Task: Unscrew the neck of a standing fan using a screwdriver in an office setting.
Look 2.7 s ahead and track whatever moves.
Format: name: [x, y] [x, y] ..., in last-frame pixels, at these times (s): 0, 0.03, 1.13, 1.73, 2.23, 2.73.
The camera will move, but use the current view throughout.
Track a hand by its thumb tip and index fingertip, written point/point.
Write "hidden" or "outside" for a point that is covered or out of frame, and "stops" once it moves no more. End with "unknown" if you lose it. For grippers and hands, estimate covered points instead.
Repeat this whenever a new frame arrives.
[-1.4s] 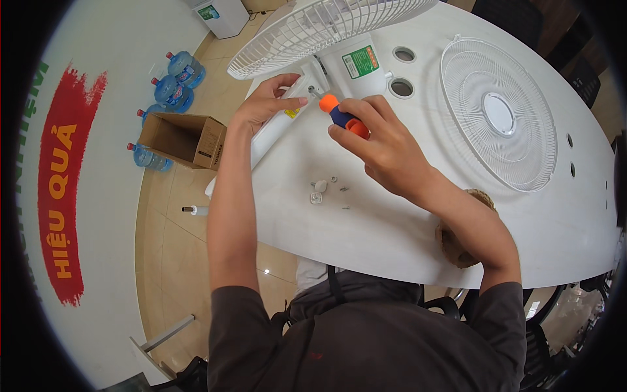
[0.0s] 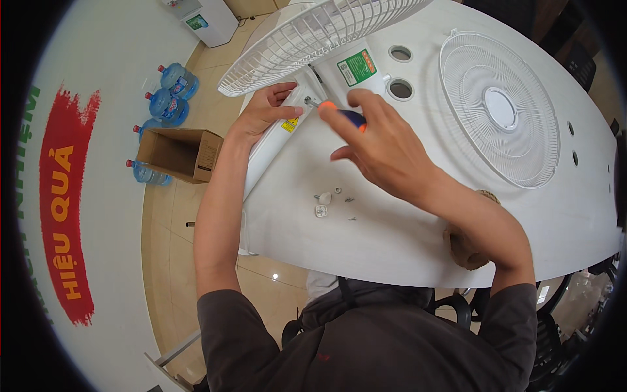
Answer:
orange and blue screwdriver: [340, 115] [340, 115] [344, 115] [352, 117] [355, 117] [337, 121]
left hand: [302, 113]/[296, 86] [302, 113]/[296, 86] [301, 113]/[304, 96] stops
right hand: [340, 145]/[339, 126] [338, 143]/[343, 121] [345, 142]/[353, 122] [343, 127]/[372, 101] [351, 122]/[365, 122] [353, 140]/[351, 137]

